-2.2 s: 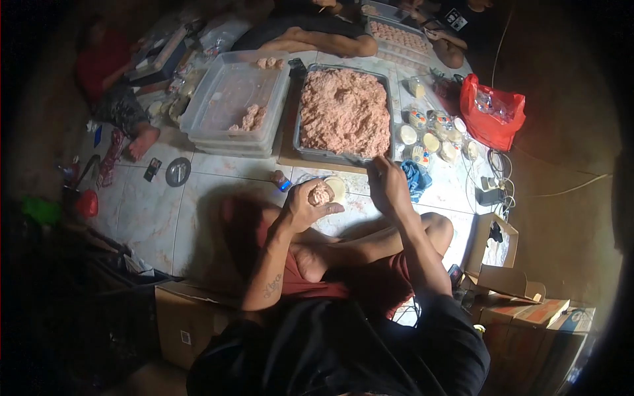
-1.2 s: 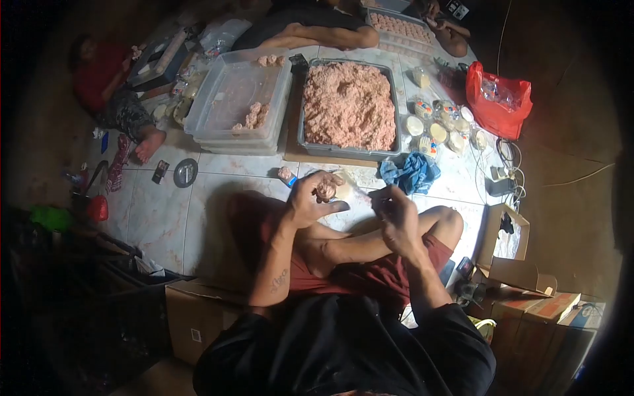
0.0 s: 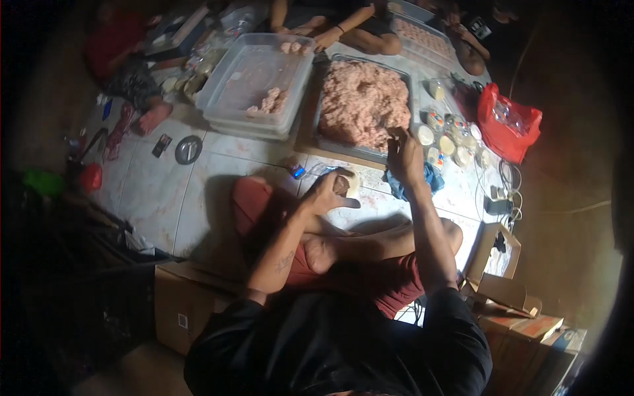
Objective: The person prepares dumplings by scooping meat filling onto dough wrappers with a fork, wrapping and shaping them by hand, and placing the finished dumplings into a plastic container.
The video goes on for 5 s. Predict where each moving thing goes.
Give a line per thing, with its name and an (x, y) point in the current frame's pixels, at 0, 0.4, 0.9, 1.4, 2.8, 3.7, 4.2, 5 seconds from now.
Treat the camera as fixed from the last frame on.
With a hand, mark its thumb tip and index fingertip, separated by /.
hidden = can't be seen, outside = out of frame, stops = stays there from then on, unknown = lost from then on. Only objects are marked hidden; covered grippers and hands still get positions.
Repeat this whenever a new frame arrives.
shaped meat dumpling: (341, 185) hidden hidden hidden (284, 152) (282, 157) (286, 162) (254, 92)
shaped meat dumpling: (292, 162) (291, 162) (252, 118) (261, 98) (274, 93) stops
left hand: (358, 205)/(350, 187) (355, 205)/(352, 189) (355, 194)/(353, 190) (360, 193)/(351, 194) (318, 195)/(315, 193) (351, 192)/(342, 197) (355, 192)/(350, 190) (356, 187)/(348, 187)
right hand: (394, 138)/(393, 131) (288, 167)/(295, 151) (250, 122)/(248, 118) (246, 105)/(250, 101) (288, 157)/(284, 149) (327, 157)/(329, 153) (291, 167)/(285, 159) (260, 100)/(252, 92)

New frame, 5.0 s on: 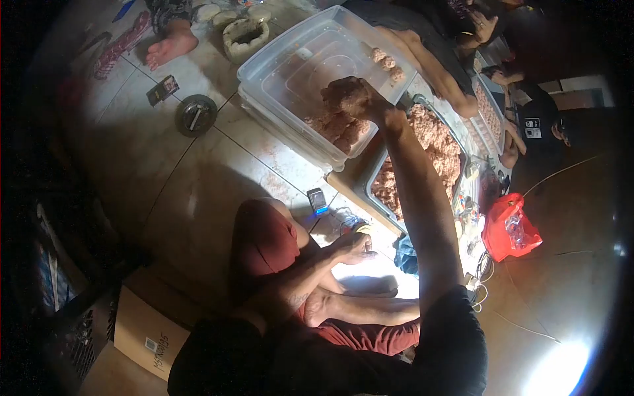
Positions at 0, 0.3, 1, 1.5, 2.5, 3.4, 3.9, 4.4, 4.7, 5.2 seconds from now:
blue cloth: (406, 254) (406, 254) (417, 249) (459, 268) (448, 254) (459, 260) (435, 256) (424, 237) (427, 252) (425, 256)
left hand: (377, 257)/(365, 249) (374, 251)/(364, 247) (383, 250)/(374, 249) (487, 252)/(471, 252) (468, 260)/(455, 273) (462, 300)/(476, 271) (473, 242)/(499, 231) (468, 285)/(480, 278) (388, 261)/(381, 256) (373, 244)/(367, 242)
right hand: (331, 116)/(321, 94) (394, 104)/(391, 95) (424, 252)/(431, 255) (471, 285)/(477, 277) (466, 264)/(467, 263) (472, 272)/(472, 265) (462, 268)/(455, 262) (435, 252)/(444, 249) (454, 257)/(453, 256) (435, 223)/(443, 221)

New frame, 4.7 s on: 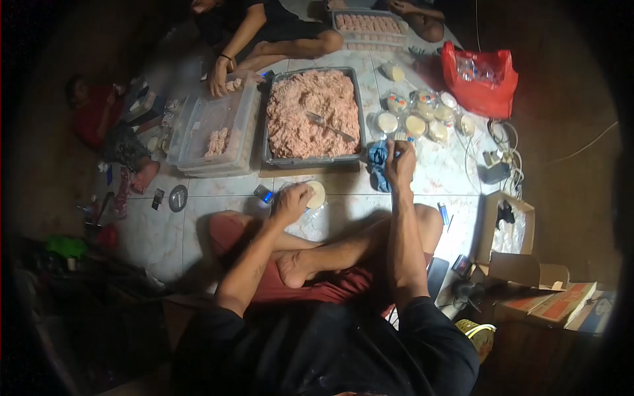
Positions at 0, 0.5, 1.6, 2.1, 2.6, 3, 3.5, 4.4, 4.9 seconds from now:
metal fork: (329, 126) (329, 126) (347, 160) (289, 108) (291, 101) (290, 99) (295, 115) hidden hidden
blue cloth: (381, 163) (369, 173) stops
left hand: (314, 193)/(309, 193) (298, 190)/(296, 192) (301, 161)/(293, 151) (313, 201)/(309, 194) (311, 204)/(308, 200) (306, 197)/(301, 196) stops
right hand: (388, 143)/(392, 144) (352, 136)/(360, 128) (348, 171)/(350, 172) (293, 103)/(295, 101) (295, 105)/(293, 106) (293, 103)/(293, 104) (292, 117)/(296, 119) (301, 127)/(303, 127) (313, 129)/(314, 130)

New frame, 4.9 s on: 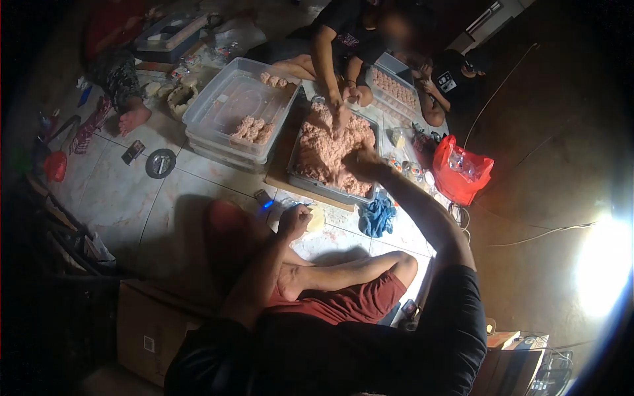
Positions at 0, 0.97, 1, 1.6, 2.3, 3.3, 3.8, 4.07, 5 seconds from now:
metal fork: hidden (371, 171) (373, 172) (373, 185) (370, 188) (358, 192) (314, 203) (329, 206) (320, 220)
dough wrapper with meat filling: hidden (301, 207) (301, 209) (308, 215) (299, 208) (284, 212) (279, 201) (287, 198) (297, 205)
left hand: (313, 217)/(307, 215) (297, 208)/(294, 200) (299, 209)/(295, 200) (300, 212)/(288, 206) (292, 196)/(304, 198) (290, 209)/(278, 202) (279, 193)/(271, 196) (281, 190)/(287, 186) (268, 186)/(303, 185)
right hand: (351, 165)/(351, 167) (376, 173)/(377, 175) (379, 175)/(378, 176) (381, 186)/(383, 189) (374, 191)/(376, 192) (358, 191)/(356, 194) (317, 210)/(317, 209) (329, 214)/(329, 211) (338, 234)/(334, 224)

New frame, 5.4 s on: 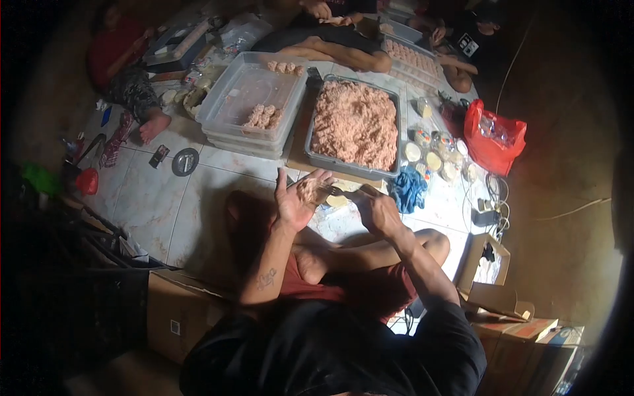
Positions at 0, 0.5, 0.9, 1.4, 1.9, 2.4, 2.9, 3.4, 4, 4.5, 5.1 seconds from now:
metal fork: (341, 192) (377, 167) (379, 159) (381, 150) (364, 169) (343, 193) (334, 212) (336, 212) (346, 201) (359, 192) (353, 201)
dough wrapper with meat filling: (312, 190) (308, 202) (310, 205) (309, 205) (312, 206) (318, 197) (317, 199) (317, 202) (315, 201) (340, 207) (326, 195)
left hand: (279, 168)/(322, 170) (285, 180)/(312, 184) (288, 184)/(308, 189) (292, 185)/(307, 192) (297, 184)/(309, 192) (288, 174)/(329, 178) (285, 178)/(322, 180) (294, 182)/(322, 187) (299, 178)/(320, 181) (342, 216)/(344, 201) (348, 209)/(333, 190)
right hand: (360, 202)/(347, 192) (387, 170)/(385, 172) (366, 161)/(366, 160) (393, 157)/(390, 156) (372, 161)/(370, 159) (357, 199)/(349, 193) (347, 218)/(340, 211) (351, 224)/(346, 214) (358, 213)/(358, 215) (361, 197)/(360, 199) (367, 216)/(362, 210)

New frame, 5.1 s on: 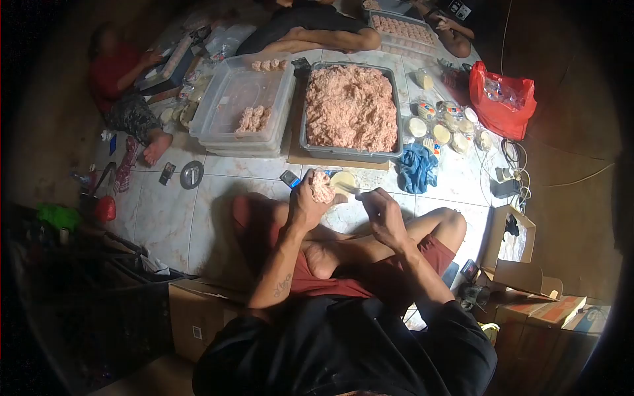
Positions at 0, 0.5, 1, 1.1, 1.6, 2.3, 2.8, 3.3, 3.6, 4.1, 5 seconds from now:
metal fork: (350, 190) (349, 194) (349, 198) (348, 200) (356, 201) (348, 203) (354, 190) (354, 190) (356, 192) (367, 182) (361, 186)
left hand: (346, 200)/(328, 182) (350, 209)/(336, 199) (345, 203)/(328, 181) (344, 202)/(327, 180) (345, 202)/(329, 175) (340, 202)/(328, 178) (340, 205)/(330, 183) (343, 203)/(335, 185) (345, 200)/(335, 184) (344, 200)/(332, 187) (343, 203)/(332, 191)
right hand: (366, 205)/(360, 199) (348, 216)/(342, 212) (354, 216)/(344, 219) (352, 218)/(343, 221) (362, 215)/(355, 215) (352, 218)/(342, 218) (372, 206)/(372, 200) (370, 204)/(370, 202) (366, 201)/(366, 199) (379, 199)/(379, 197) (372, 200)/(372, 200)

